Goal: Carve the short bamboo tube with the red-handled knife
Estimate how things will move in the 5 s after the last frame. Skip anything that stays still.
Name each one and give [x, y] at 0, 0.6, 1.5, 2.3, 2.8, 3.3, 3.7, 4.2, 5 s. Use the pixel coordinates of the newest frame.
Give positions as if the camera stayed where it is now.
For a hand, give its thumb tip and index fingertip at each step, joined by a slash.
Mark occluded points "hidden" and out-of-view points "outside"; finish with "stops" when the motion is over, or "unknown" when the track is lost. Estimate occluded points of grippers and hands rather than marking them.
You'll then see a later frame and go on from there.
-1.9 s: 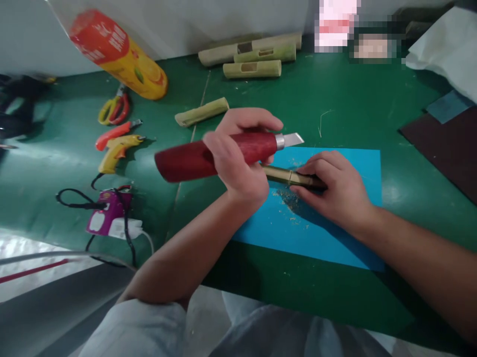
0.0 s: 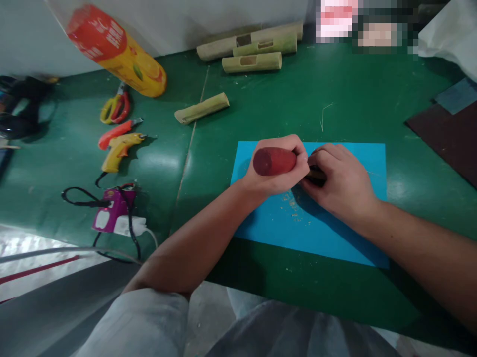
red-handled carving knife: [282, 162] [275, 142] [276, 155] [272, 150] [262, 147] [265, 139] [270, 145] [278, 147] [265, 137]
short dark green bamboo tube: [312, 174] [306, 170] [306, 172] [302, 169] stops
left hand: [305, 156]/[299, 166] [303, 150]/[292, 168] [306, 150]/[296, 164] [314, 136]/[294, 161] [291, 128]/[297, 148] [313, 124]/[299, 146] [314, 134]/[304, 156] [323, 138]/[296, 165] [303, 131]/[288, 157]

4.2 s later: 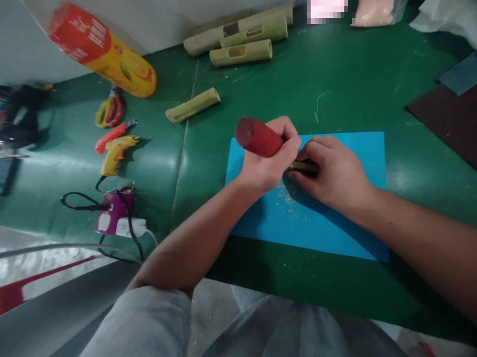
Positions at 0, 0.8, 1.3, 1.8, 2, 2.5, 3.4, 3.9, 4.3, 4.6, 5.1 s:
red-handled carving knife: [267, 142] [253, 132] [251, 132] [255, 133] [253, 134] [262, 125] [258, 131] [250, 128] [258, 129] [259, 131] [252, 116]
left hand: [312, 129]/[288, 159] [293, 123]/[280, 151] [304, 140]/[266, 160] [300, 114]/[276, 148] [293, 120]/[279, 152] [299, 122]/[275, 153] [291, 134]/[280, 152] [288, 129]/[269, 155] [293, 130]/[282, 154] [296, 129]/[281, 156] [291, 127]/[267, 150]

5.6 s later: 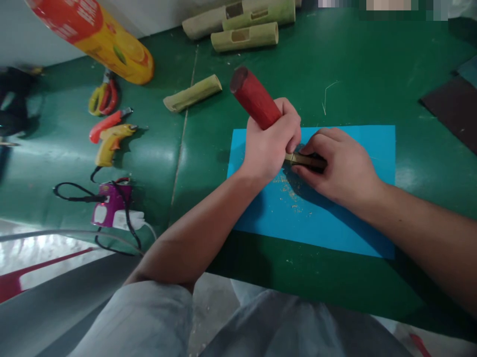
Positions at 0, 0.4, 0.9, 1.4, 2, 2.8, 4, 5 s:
red-handled carving knife: [264, 108] [263, 108] [274, 116] [261, 110] [269, 118] [263, 111] [270, 126] [271, 112]
left hand: [299, 118]/[287, 139] [297, 115]/[287, 139] [308, 123]/[284, 147] [296, 120]/[286, 142] [312, 113]/[288, 142] [301, 120]/[288, 141] [306, 118]/[293, 147] [296, 117]/[280, 151]

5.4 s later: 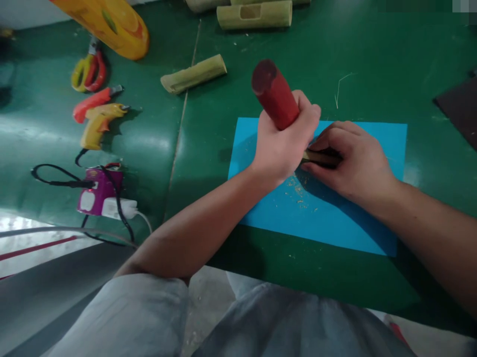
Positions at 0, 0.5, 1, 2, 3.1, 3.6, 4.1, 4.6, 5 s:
red-handled carving knife: [282, 106] [270, 104] [277, 119] [277, 101] [276, 96] [282, 116] [262, 84] [278, 101] [291, 110]
left hand: [340, 85]/[301, 133] [331, 87]/[300, 135] [346, 94]/[302, 146] [321, 110]/[288, 143] [332, 98]/[290, 140] [338, 109]/[299, 143] [325, 100]/[283, 133] [322, 104]/[303, 136] [353, 98]/[306, 143]

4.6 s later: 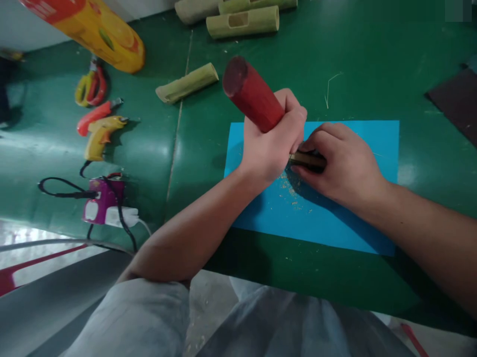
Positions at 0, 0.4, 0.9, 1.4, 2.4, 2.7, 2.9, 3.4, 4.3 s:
red-handled carving knife: [263, 106] [275, 115] [258, 108] [267, 114] [248, 95] [263, 110] [268, 117] [264, 121] [259, 98]
left hand: [307, 107]/[290, 139] [334, 100]/[294, 146] [304, 118]/[278, 148] [328, 90]/[286, 138] [308, 113]/[266, 141] [312, 101]/[289, 138] [325, 105]/[289, 144] [307, 105]/[288, 142] [305, 94]/[278, 132]

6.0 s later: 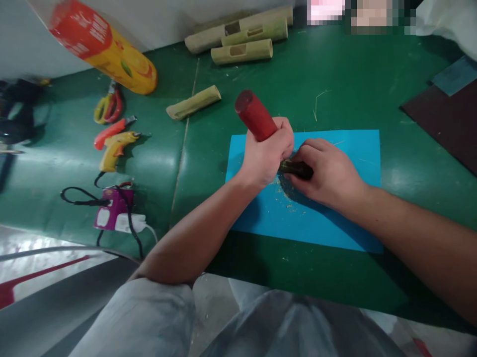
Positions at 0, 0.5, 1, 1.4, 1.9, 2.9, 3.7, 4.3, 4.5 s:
red-handled carving knife: [262, 124] [262, 143] [254, 122] [257, 133] [253, 115] [255, 119] [251, 119] [247, 129] [254, 128]
left hand: [307, 128]/[273, 153] [296, 131]/[281, 155] [296, 122]/[267, 153] [293, 121]/[276, 152] [289, 125]/[266, 150] [287, 123]/[275, 147] [285, 125]/[272, 149] stops

